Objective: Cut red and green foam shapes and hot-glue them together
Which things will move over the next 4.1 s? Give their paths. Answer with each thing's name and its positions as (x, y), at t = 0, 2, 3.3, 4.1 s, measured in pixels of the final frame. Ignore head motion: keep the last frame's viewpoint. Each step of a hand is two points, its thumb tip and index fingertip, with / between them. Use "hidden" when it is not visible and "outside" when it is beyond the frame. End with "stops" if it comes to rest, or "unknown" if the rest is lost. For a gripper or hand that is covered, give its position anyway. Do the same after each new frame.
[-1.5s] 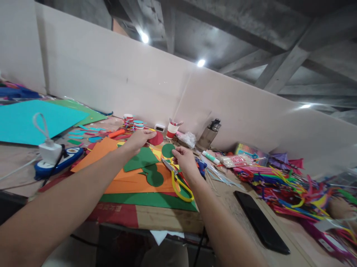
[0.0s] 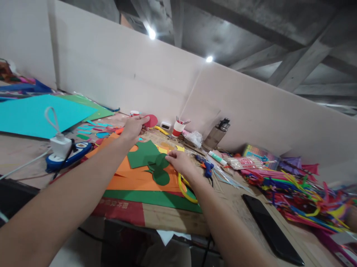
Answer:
red foam circle: (151, 121) (145, 136) (136, 117) (162, 125)
green foam sheet with cutouts: (143, 154) (135, 154) (149, 125) (195, 134)
green foam circle: (162, 159) hidden (173, 164) (173, 164)
left hand: (150, 118)/(148, 121) (149, 134)/(143, 135) (137, 115)/(135, 114) (161, 122)/(159, 124)
right hand: (166, 158)/(167, 161) (147, 150)/(148, 151) (171, 151)/(176, 154) (189, 142)/(192, 144)

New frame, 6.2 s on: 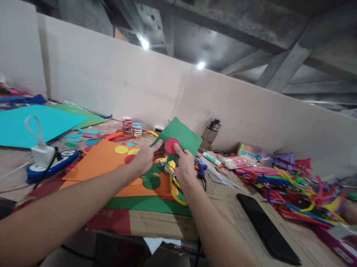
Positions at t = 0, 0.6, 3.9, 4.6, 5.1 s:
red foam circle: (172, 146) (168, 146) (155, 138) (157, 140) (158, 141)
green foam sheet with cutouts: (180, 138) (178, 137) (164, 129) (168, 131) (171, 132)
yellow-handled scissors: (175, 185) (175, 185) (169, 165) hidden hidden
left hand: (164, 140)/(167, 141) (169, 145)/(168, 144) (157, 135)/(154, 136) (160, 138)/(159, 138) (161, 139)/(160, 138)
right hand: (175, 143)/(178, 151) (170, 145)/(172, 153) (160, 159)/(161, 160) unknown

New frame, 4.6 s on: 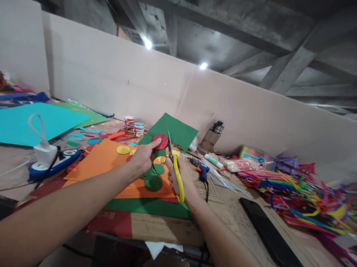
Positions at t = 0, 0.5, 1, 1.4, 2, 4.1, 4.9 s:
green foam sheet with cutouts: (171, 133) (174, 134) (175, 133) (174, 134) (172, 134) (171, 137) (175, 143)
left hand: (162, 139)/(161, 139) (164, 140)/(163, 139) (163, 140)/(162, 139) (161, 141)/(163, 140) (161, 139)/(160, 136) (160, 142)/(161, 141) (165, 147)/(164, 146)

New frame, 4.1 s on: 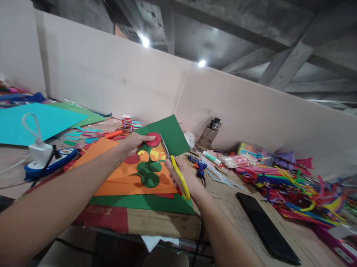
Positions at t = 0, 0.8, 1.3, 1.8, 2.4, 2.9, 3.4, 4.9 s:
red foam circle: (153, 139) (157, 145) (157, 144) (155, 144) (151, 146) (148, 148) (144, 144) (174, 152)
green foam sheet with cutouts: (167, 134) (171, 140) (171, 140) (170, 140) (165, 142) (163, 144) (158, 143) (175, 165)
yellow-handled scissors: (175, 165) (175, 162) (175, 163) (174, 164) (173, 165) (172, 167) (175, 167) (183, 189)
left hand: (156, 139)/(157, 138) (161, 144)/(161, 143) (161, 144)/(161, 144) (159, 144)/(159, 145) (156, 146)/(154, 145) (152, 147)/(151, 146) (146, 142)/(146, 140) (176, 144)/(178, 138)

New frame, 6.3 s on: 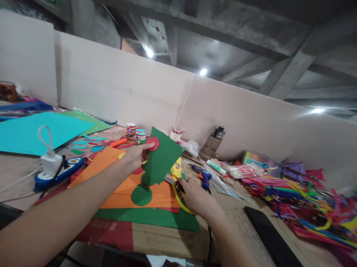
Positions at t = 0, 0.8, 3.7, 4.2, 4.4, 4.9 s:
red foam circle: (152, 144) (154, 145) (161, 150) (163, 153) stops
green foam sheet with cutouts: (162, 155) (165, 153) (173, 153) (175, 154) (175, 155) (174, 157)
yellow-handled scissors: (178, 190) (179, 181) (180, 178) stops
left hand: (155, 144)/(153, 145) (159, 144)/(153, 145) (164, 150)/(162, 150) (167, 153)/(164, 152) stops
right hand: (183, 195)/(179, 180) (170, 175)/(169, 178) (170, 175)/(170, 179) unknown

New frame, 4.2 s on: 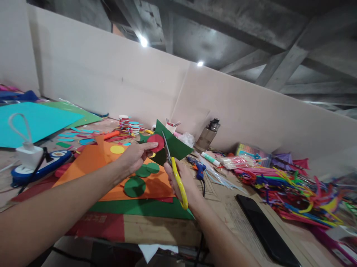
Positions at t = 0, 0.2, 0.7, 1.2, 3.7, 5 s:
red foam circle: (156, 143) (156, 143) (157, 145) (156, 145) (154, 145) (150, 138)
green foam sheet with cutouts: (168, 145) (169, 145) (168, 148) (166, 148) (164, 152) (154, 147)
yellow-handled scissors: (174, 168) (174, 168) (175, 168) (175, 168) (178, 187) hidden
left hand: (160, 143)/(157, 142) (160, 143)/(156, 143) (160, 145)/(157, 143) (160, 145)/(156, 142) (156, 147)/(158, 142) (154, 136)/(141, 137)

